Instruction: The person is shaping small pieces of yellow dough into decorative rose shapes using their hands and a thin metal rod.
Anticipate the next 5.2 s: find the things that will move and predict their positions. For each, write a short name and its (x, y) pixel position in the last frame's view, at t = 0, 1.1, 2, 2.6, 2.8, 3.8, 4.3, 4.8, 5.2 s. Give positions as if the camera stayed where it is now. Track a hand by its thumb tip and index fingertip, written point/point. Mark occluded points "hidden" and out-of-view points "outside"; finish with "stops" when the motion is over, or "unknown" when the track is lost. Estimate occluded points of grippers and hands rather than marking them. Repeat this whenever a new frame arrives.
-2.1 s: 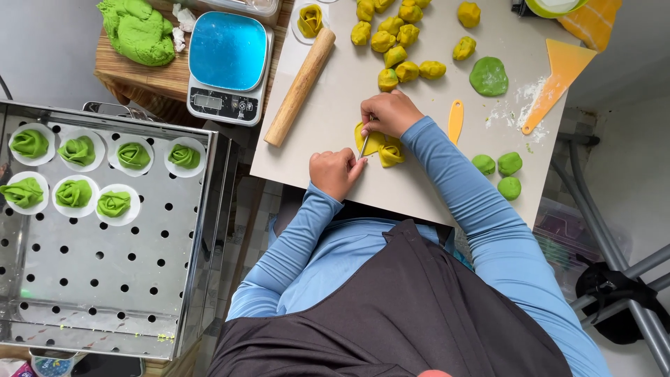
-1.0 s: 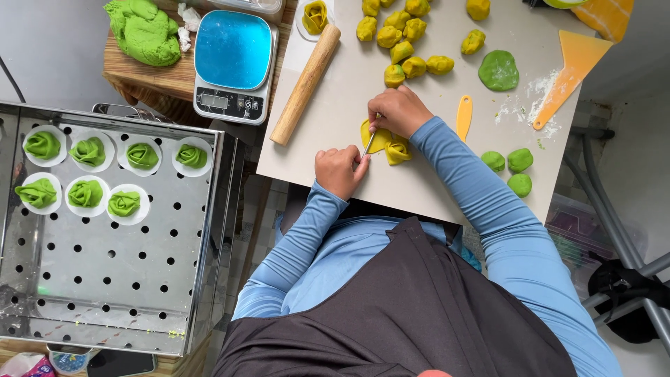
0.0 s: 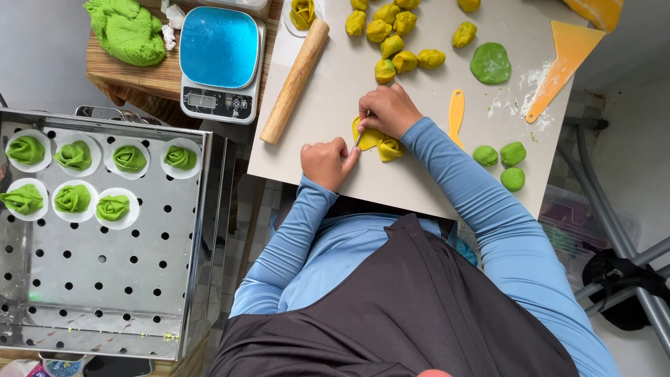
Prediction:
thin metal rod: (360, 135) (346, 128) (362, 131) (359, 117) (359, 115) (376, 129) (385, 135) (382, 132) (381, 122)
left hand: (357, 149)/(342, 157) (339, 132)/(327, 135) (352, 161)/(346, 134) (367, 142)/(332, 105) (369, 146)/(335, 106) (393, 188)/(362, 144) (387, 188)/(375, 152) (380, 160)/(354, 125) (356, 128)/(344, 102)
right hand: (357, 128)/(367, 119) (350, 115)/(365, 109) (403, 138)/(378, 123) (380, 138)/(368, 96) (384, 146)/(370, 98) (398, 163)/(382, 117) (402, 162)/(387, 120) (401, 160)/(383, 115) (404, 147)/(391, 110)

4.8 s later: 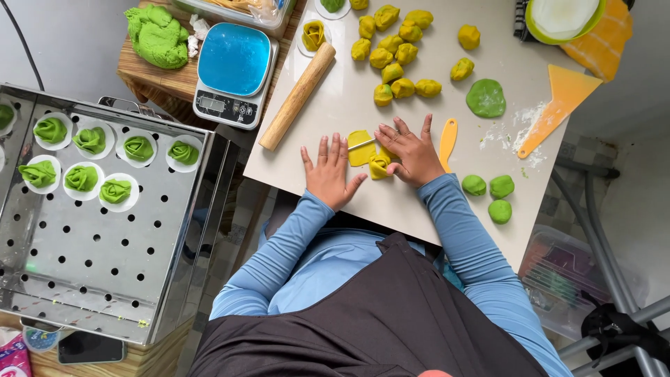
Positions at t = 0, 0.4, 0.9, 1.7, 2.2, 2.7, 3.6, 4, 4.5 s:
thin metal rod: (362, 145) (365, 136) (374, 126) (372, 114) stops
small orange plastic spatula: (446, 147) (446, 147) (460, 145) stops
left hand: (367, 175)/(346, 140) (350, 143)/(341, 118) (355, 111)/(352, 99) (360, 131)/(356, 122) (360, 131)/(357, 128) (360, 129)/(358, 129) (356, 146)/(353, 141) (360, 148)/(356, 139) (361, 157)/(361, 153)
right hand: (386, 176)/(375, 133) (390, 164)/(384, 130) (394, 138)/(395, 129) (405, 129)/(410, 128) (375, 118)/(377, 118) (369, 128)/(370, 123) (364, 136)/(365, 135) (369, 136)/(370, 135) (374, 141)/(374, 139)

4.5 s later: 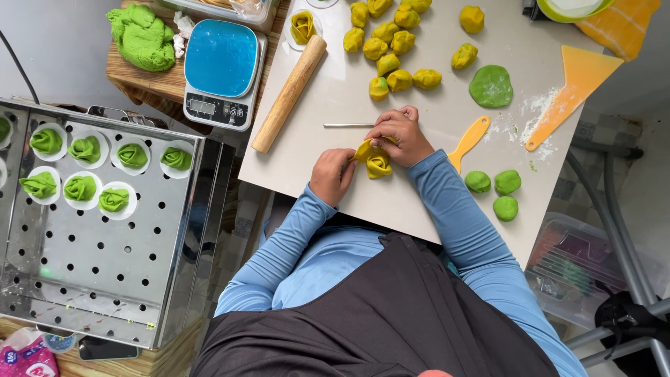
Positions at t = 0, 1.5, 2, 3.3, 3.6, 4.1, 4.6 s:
thin metal rod: (359, 126) (359, 126) (359, 126) (364, 116) (373, 98) stops
left hand: (355, 159)/(355, 155) (360, 166)/(356, 147) (360, 175)/(359, 152) (370, 174)/(363, 147) (373, 172)/(366, 143) (376, 176)/(371, 139) (377, 174)/(372, 137)
right hand: (368, 141)/(369, 139) (373, 143)/(376, 142) (371, 144)/(374, 142) (381, 153)/(380, 138) (382, 153)/(380, 136) (385, 137)/(385, 134) (379, 146)/(376, 142)

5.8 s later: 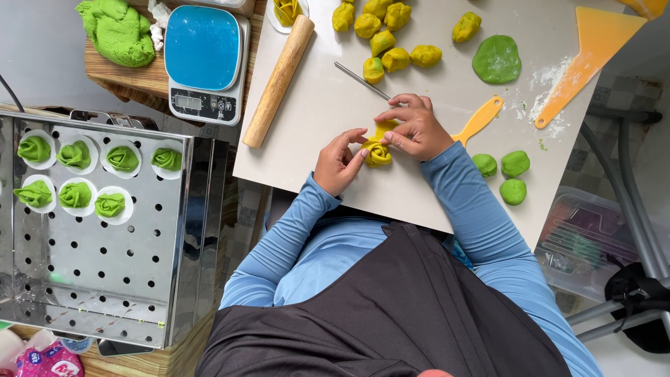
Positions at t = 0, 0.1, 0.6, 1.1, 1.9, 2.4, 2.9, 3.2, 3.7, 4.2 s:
thin metal rod: (366, 84) (366, 84) (366, 84) (371, 85) (378, 96) (381, 125) (380, 131) (379, 136) (382, 131) (388, 124)
left hand: (364, 150)/(364, 129) (364, 150)/(365, 130) (363, 149)/(366, 131) (347, 142)/(358, 126) (342, 80)/(346, 79) (352, 102)/(351, 99) (353, 109)/(347, 108) (351, 116)/(346, 114) (356, 113)/(350, 111) (361, 101)/(348, 104)
right hand: (386, 135)/(384, 144) (386, 135)/(384, 144) (382, 141)/(387, 145) (401, 109)/(404, 109) (412, 106)/(419, 109) (409, 150)/(419, 151) (410, 154)/(410, 155) (408, 156)/(409, 158) (411, 144)/(417, 149) (417, 129)/(425, 136)

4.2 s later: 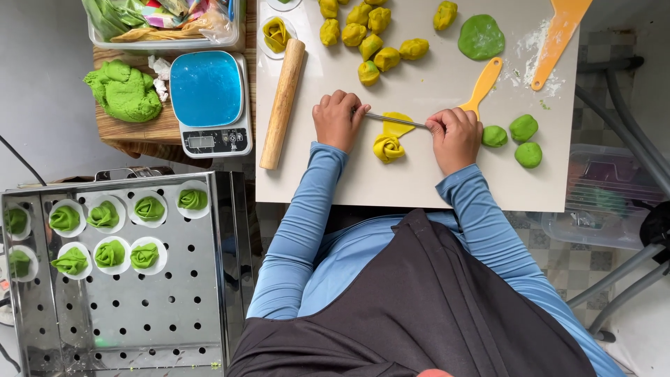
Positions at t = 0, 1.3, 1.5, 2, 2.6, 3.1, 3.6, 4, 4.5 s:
thin metal rod: (398, 120) (395, 128) (393, 131) (394, 133) (398, 134) (396, 129) (394, 129) (395, 123) (393, 119)
left hand: (368, 106)/(355, 111) (364, 132)/(371, 119) (364, 134)/(369, 121) (365, 134)/(368, 126) (370, 135)/(372, 130) (366, 135)/(376, 111) (368, 135)/(373, 103) (372, 123)/(373, 93) (373, 113)/(359, 83)
right hand: (425, 119)/(434, 125) (422, 152)/(419, 133) (418, 159)/(416, 140) (415, 162)/(418, 138) (415, 158)/(416, 135) (412, 156)/(415, 127) (414, 149)/(415, 121) (411, 141)/(412, 113) (408, 136)/(412, 106)

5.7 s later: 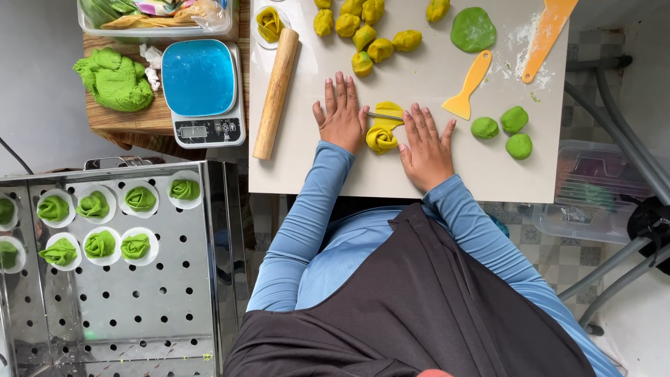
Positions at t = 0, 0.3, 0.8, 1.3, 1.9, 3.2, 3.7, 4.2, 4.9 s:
thin metal rod: (386, 117) (384, 122) (384, 126) (387, 113) (383, 105) (386, 124) (394, 130) (387, 121) (382, 105)
left hand: (367, 106)/(349, 80) (367, 118)/(352, 90) (367, 125)/(351, 96) (367, 104)/(340, 80) (361, 89)/(330, 68) (364, 119)/(349, 92) (363, 130)/(355, 101) (365, 117)/(348, 90) (355, 95)/(336, 71)
right hand: (402, 146)/(404, 114) (404, 156)/(403, 123) (407, 156)/(406, 125) (404, 127)/(404, 96) (400, 107)/(401, 77) (404, 152)/(404, 121) (405, 165)/(406, 134) (404, 143)/(404, 114) (398, 106)/(398, 75)

